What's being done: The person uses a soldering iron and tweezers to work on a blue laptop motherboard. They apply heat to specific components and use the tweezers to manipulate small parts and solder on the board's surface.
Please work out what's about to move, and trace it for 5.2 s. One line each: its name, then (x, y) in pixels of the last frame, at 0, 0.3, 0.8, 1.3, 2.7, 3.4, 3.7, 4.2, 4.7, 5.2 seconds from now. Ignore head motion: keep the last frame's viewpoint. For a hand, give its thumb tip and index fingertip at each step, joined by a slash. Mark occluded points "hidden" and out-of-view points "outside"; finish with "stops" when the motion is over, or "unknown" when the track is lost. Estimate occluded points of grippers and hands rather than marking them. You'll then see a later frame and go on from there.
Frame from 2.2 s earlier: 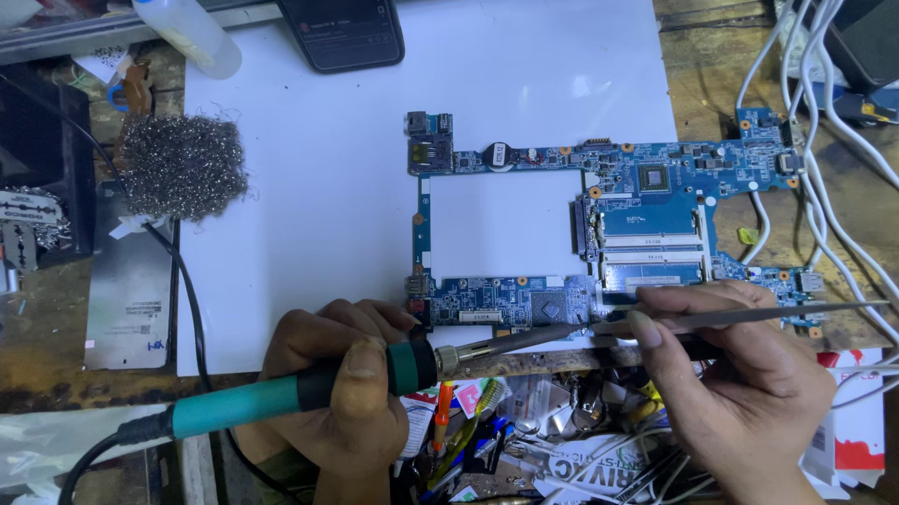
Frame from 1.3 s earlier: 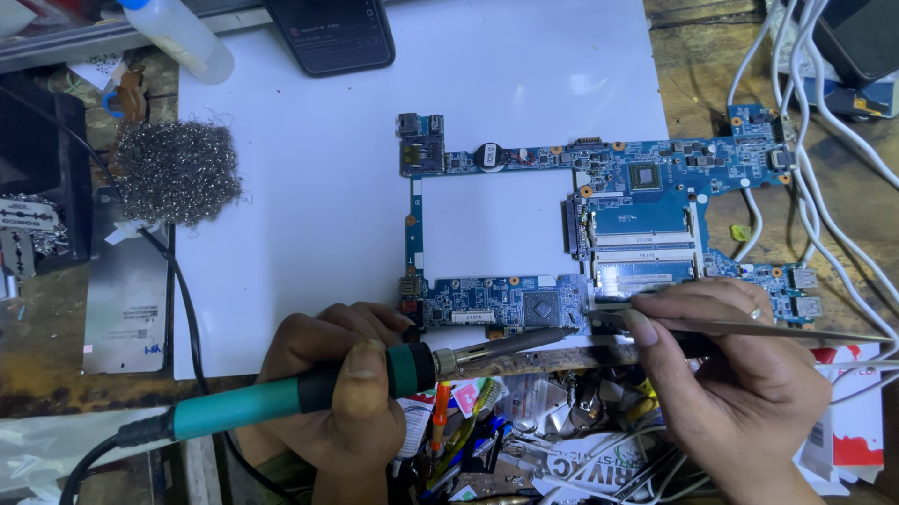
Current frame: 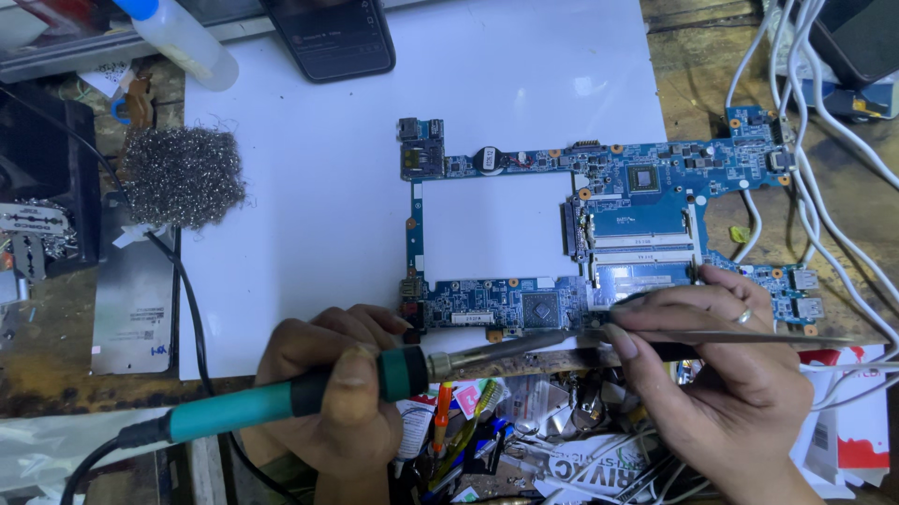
teal-handled soldering iron: (323, 391) (311, 392) (227, 395) (206, 355) (65, 375) outside outside outside (292, 361) (305, 389)
long metal tweezers: (728, 337) (724, 334) (709, 331) (702, 325) (747, 356) (756, 351) (743, 350) (746, 357) (763, 370) (706, 359)
left hand: (357, 349)/(355, 357) (345, 356)/(342, 354) (231, 347)/(235, 350) (233, 343)/(201, 323) (113, 365)/(79, 328) outside (3, 350)/(1, 366) outside (277, 324)/(290, 343) (312, 348)/(326, 354)
right hand: (627, 337)/(637, 334) (631, 337)/(640, 322) (635, 324)/(646, 320) (641, 317)/(649, 317) (665, 345)/(674, 333) (671, 333)/(683, 331) (663, 335)/(672, 333) (662, 337)/(671, 329) (650, 346)/(663, 335) (637, 346)/(649, 317)

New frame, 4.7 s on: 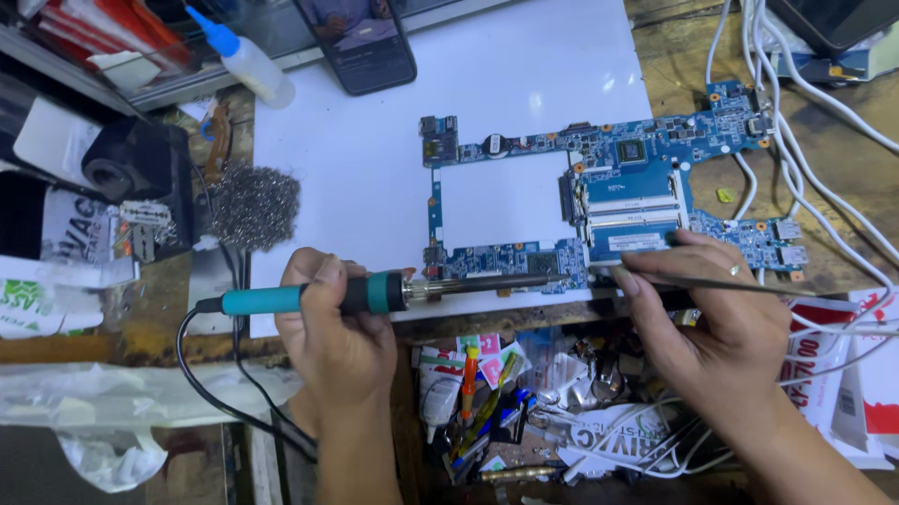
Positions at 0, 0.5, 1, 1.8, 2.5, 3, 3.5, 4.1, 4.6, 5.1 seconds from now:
teal-handled soldering iron: (337, 296) (347, 318) (353, 319) (350, 317) (342, 320) (353, 319) (346, 319) (353, 314) (351, 316) (340, 317)
long metal tweezers: (723, 285) (688, 291) (699, 294) (694, 295) stops
left hand: (325, 266)/(335, 282) (351, 285)/(363, 295) (344, 291)/(354, 300) (353, 286)/(359, 305) (344, 289)/(349, 301) (353, 288)/(362, 302) (347, 289)/(355, 300) (352, 283)/(360, 299) (354, 284)/(364, 298) (341, 290)/(348, 293)
right hand: (629, 275)/(639, 264) (629, 287)/(637, 259) (618, 280)/(631, 255) (612, 282)/(623, 256) (610, 282)/(621, 260) stops

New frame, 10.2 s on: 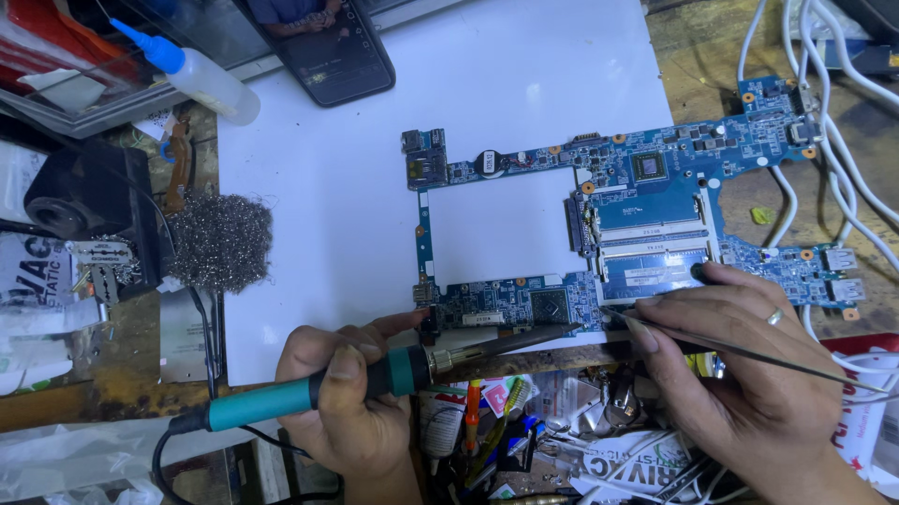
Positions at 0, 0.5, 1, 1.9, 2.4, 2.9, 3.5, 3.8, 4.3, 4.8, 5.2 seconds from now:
teal-handled soldering iron: (341, 384) (343, 383) (348, 384) (336, 386) (334, 383) (325, 383) (320, 404) (318, 391) (315, 395) (320, 397) (327, 398)
long metal tweezers: (744, 352) (744, 353) (744, 353) (750, 352) (747, 349) (752, 346) (745, 252) (699, 222) (694, 252) (671, 265) (677, 253)
blue laptop motherboard: (622, 213) (622, 213) (622, 213) (622, 213) (622, 213) (612, 218) (600, 246) (603, 227) (587, 228) stops
left hand: (341, 353)/(353, 359) (342, 353)/(351, 357) (348, 350)/(360, 359) (326, 356)/(335, 356) (326, 356)/(332, 353) (315, 355)/(330, 353) (306, 370)/(319, 370) (299, 362)/(321, 360) (307, 356)/(330, 371) (316, 356)/(335, 372) (319, 362)/(334, 370)
right hand: (646, 327)/(656, 308) (644, 327)/(656, 310) (645, 327)/(654, 311) (654, 327)/(662, 311) (653, 325)/(663, 307) (649, 325)/(658, 307) (653, 280)/(651, 256) (627, 259)/(618, 245) (620, 274)/(621, 267) (614, 291)/(607, 280) (615, 299)/(609, 285)

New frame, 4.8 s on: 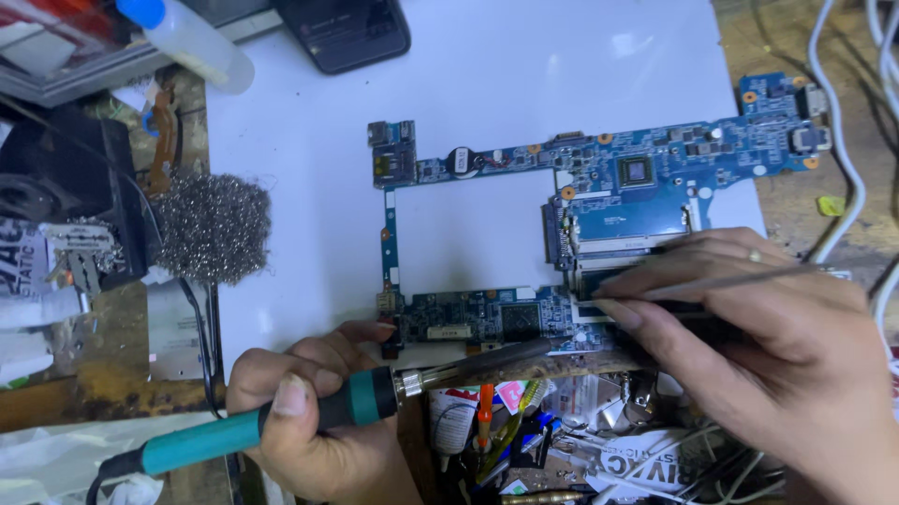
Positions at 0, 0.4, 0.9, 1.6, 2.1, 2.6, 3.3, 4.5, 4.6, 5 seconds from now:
teal-handled soldering iron: (298, 415) (304, 417) (308, 410) (312, 405) stops
long metal tweezers: (709, 285) (716, 268) (692, 266) (684, 265) (686, 264) (686, 264) (678, 264) stops
right hand: (637, 309)/(629, 296) (637, 316)/(631, 299) (630, 318)/(624, 293) (624, 323)/(619, 297) stops

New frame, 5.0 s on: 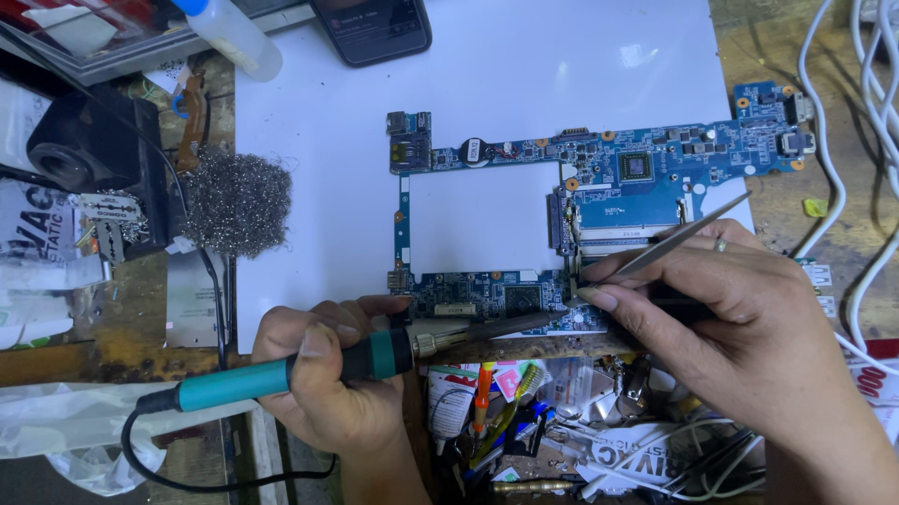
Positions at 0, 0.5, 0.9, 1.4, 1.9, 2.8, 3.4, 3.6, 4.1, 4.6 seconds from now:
long metal tweezers: (666, 244) (668, 241) (668, 240) (673, 239) (731, 211) (713, 218) (709, 218) (710, 218) (755, 204) (799, 194)
left hand: (312, 331)/(328, 337) (316, 330)/(328, 339) (316, 332)/(328, 340) (317, 330)/(328, 339) (284, 335)/(309, 332) (297, 333)/(320, 326) stops
right hand: (615, 304)/(615, 288) (613, 303)/(619, 290) (613, 302)/(619, 289) (619, 299)/(619, 281) (650, 259)/(649, 224) (638, 270)/(637, 242) (636, 270)/(634, 248) (635, 270)/(634, 244) (669, 250)/(667, 223) (762, 215)/(746, 201)

